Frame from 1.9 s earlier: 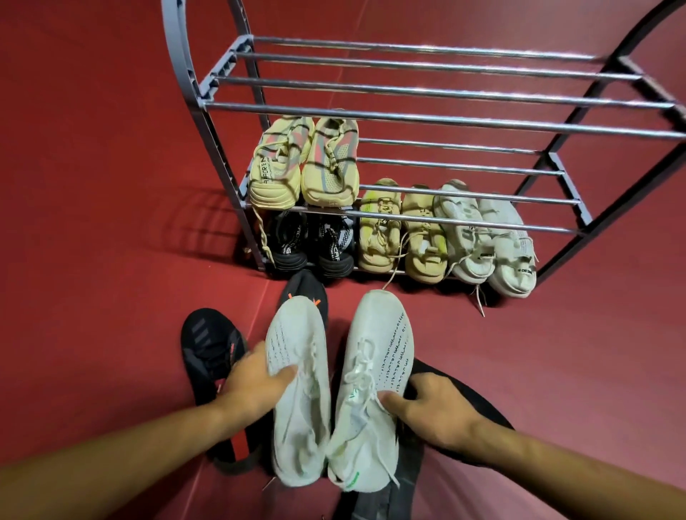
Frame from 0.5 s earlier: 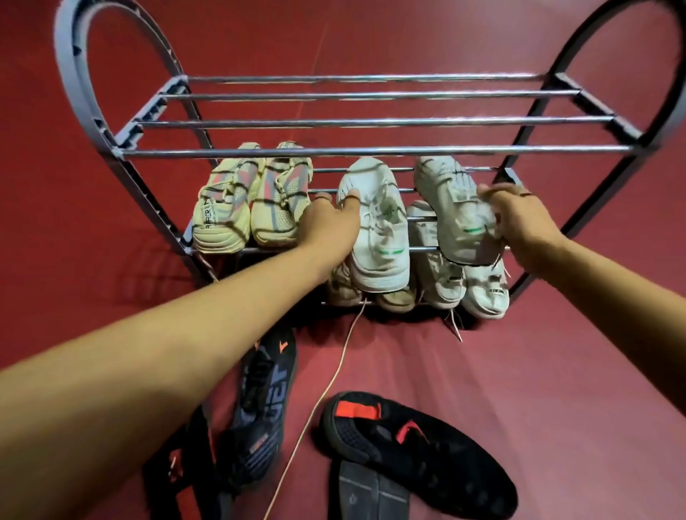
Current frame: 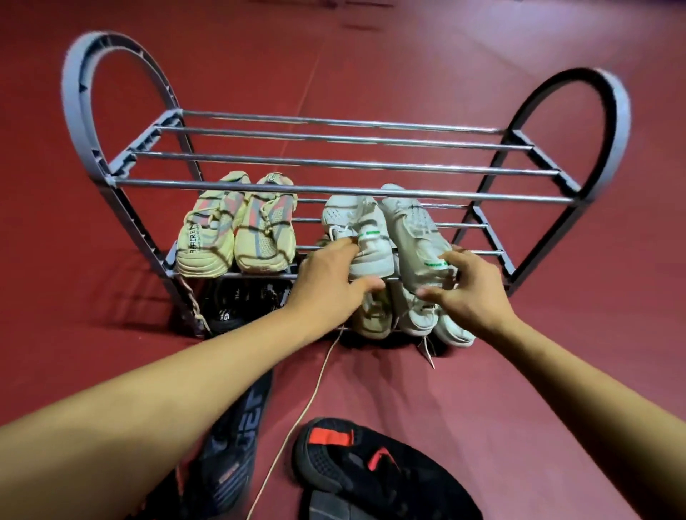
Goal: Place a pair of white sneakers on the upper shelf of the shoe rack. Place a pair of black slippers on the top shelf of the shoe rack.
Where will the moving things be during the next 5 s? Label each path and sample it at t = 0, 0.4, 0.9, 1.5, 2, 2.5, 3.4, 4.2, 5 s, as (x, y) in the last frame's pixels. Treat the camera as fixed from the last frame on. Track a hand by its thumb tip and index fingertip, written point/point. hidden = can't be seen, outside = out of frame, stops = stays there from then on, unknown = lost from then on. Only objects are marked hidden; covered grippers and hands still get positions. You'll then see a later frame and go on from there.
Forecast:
white sneaker with green tag: (358, 231) (352, 215) (353, 215) (352, 230) stops
white sneaker with green tag: (417, 241) (404, 222) (403, 221) (409, 228) stops
black slip-on shoe with red heel tab: (161, 502) (161, 502) (161, 502) (161, 502) (173, 491) (183, 482) (296, 513) (304, 503) (390, 447)
black slip-on shoe with red heel tab: (386, 474) (386, 474) (386, 474) (386, 474) (347, 468) (347, 481) (382, 516) (398, 460) (463, 468)
left hand: (384, 280)/(363, 263) (370, 267)/(352, 253) (369, 269)/(353, 258) (303, 362)/(301, 358) unknown
right hand: (414, 294)/(430, 279) (390, 277)/(415, 265) (392, 271)/(406, 255) (409, 335)/(404, 296) (373, 491)/(367, 422) (304, 466)/(341, 396) (364, 471)/(375, 434) (389, 445)/(356, 441) (453, 459)/(448, 466)

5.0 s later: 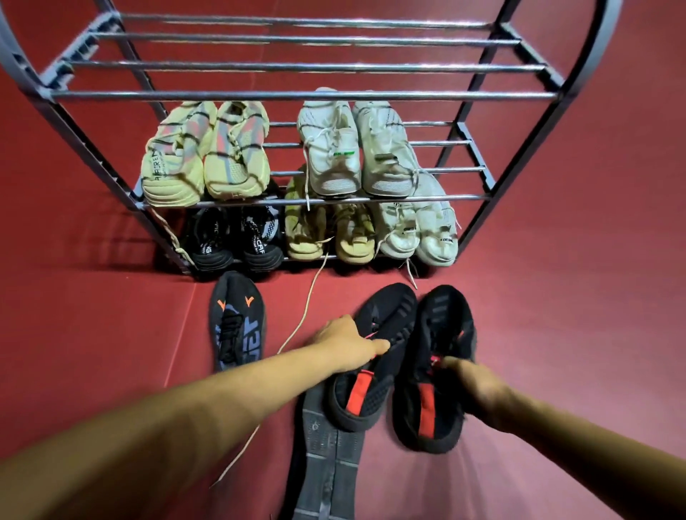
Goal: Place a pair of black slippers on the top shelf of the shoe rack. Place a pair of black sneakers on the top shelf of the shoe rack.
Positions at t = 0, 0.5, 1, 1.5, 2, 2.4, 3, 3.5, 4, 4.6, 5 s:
black slip-on shoe with red heel tab: (372, 354) (372, 362) (221, 124) (179, 49) (137, 26) (117, 31) stops
black slip-on shoe with red heel tab: (437, 367) (442, 364) (349, 104) (282, 58) (221, 31) (196, 29) (204, 37) stops
black sneaker with blue lettering: (237, 327) (237, 327) (237, 327) (237, 327) (237, 327) (237, 327) (228, 346) (236, 348) (339, 434) (329, 419) (329, 416)
black sneaker with blue lettering: (327, 456) (327, 456) (327, 456) (327, 456) (327, 456) (327, 456) (307, 413) (328, 414) (269, 372) (226, 404) (235, 408)
left hand: (388, 344)/(352, 330) (357, 346)/(332, 360) (183, 89)/(170, 116) (138, 4)/(137, 15) (154, 64)/(120, 31) (120, 63)/(87, 26) (245, 349)/(219, 314) (247, 368)/(226, 373) (313, 459)/(304, 405) (249, 400)/(243, 402) (239, 427)/(234, 400)
right hand: (430, 361)/(426, 368) (455, 353)/(463, 378) (353, 36)/(374, 98) outside/(321, 9) (184, 84)/(216, 63) (156, 71)/(189, 52) (333, 385)/(350, 375) (328, 389)/(339, 402) (254, 338)/(288, 339) (328, 412)/(362, 395) (348, 409)/(351, 400)

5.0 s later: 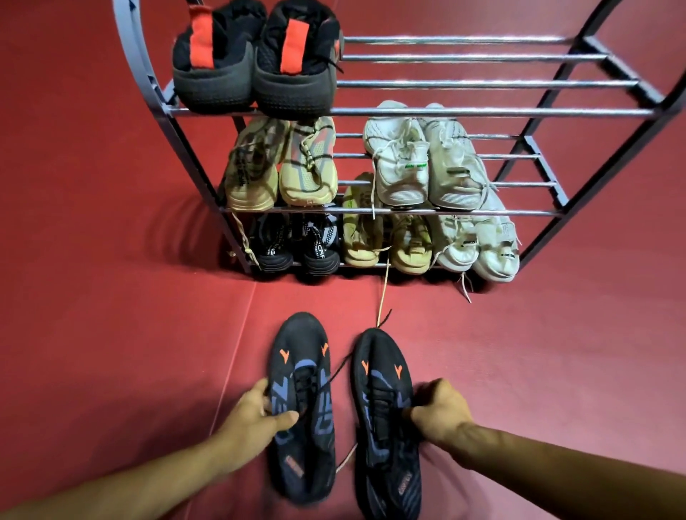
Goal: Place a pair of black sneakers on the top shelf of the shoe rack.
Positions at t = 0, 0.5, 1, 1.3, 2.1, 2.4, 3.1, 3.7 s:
black sneaker with blue lettering: (385, 423) (390, 408) (375, 401) (378, 398) outside (569, 48) (619, 18) (653, 29)
black sneaker with blue lettering: (300, 405) (319, 422) (325, 415) (323, 405) (479, 39) (441, 55) (500, 20) (556, 24)
left hand: (296, 424)/(290, 397) (302, 427)/(297, 410) (329, 417)/(315, 418) (315, 423)/(301, 427) (433, 40)/(378, 61) (400, 37)/(388, 64) (538, 72)/(498, 75) (596, 69)/(549, 60)
right hand: (402, 418)/(403, 410) (418, 394)/(422, 401) (382, 378)/(392, 395) (397, 393)/(410, 407) outside/(645, 6) (593, 24)/(594, 66) (603, 72)/(616, 59) (617, 106)/(649, 73)

